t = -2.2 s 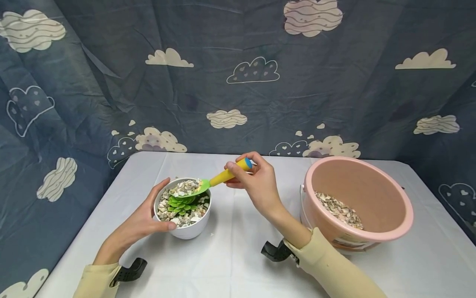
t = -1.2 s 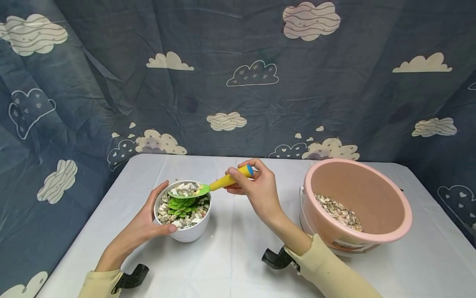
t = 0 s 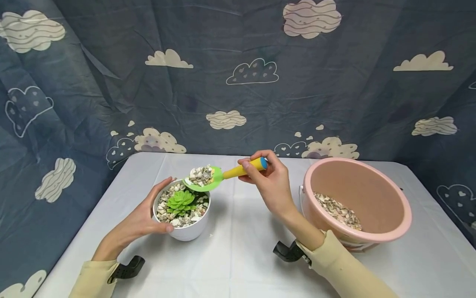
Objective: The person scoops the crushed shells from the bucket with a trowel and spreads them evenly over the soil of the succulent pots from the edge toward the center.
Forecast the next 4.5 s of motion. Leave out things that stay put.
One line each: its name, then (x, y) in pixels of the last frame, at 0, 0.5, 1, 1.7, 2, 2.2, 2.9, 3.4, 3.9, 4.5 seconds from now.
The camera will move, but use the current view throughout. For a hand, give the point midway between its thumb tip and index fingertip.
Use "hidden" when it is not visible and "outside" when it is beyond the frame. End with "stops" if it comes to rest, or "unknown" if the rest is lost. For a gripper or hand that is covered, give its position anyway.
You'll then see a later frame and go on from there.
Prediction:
right hand: (254, 163) (251, 162) (248, 163) (247, 166) (246, 167) (246, 168) (249, 167) (247, 169) (246, 174) (250, 172)

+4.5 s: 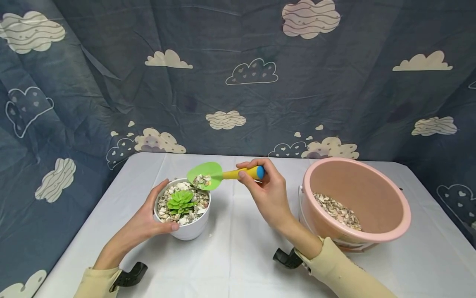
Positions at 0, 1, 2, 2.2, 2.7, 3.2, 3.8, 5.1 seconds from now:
right hand: (249, 172) (251, 172) (252, 172) (251, 173) (244, 180) (242, 188) (242, 191) (266, 173)

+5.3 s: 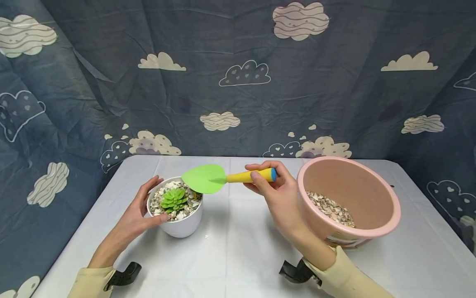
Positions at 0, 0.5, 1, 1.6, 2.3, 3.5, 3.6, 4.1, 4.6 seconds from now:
green trowel with yellow handle: (228, 178) (243, 177) (281, 173) (344, 159) (367, 158) (342, 197) (341, 198) (337, 199) (334, 198)
right hand: (262, 171) (284, 169) (329, 168) (401, 148) (411, 134) (352, 166) (349, 168) (346, 169) (342, 165)

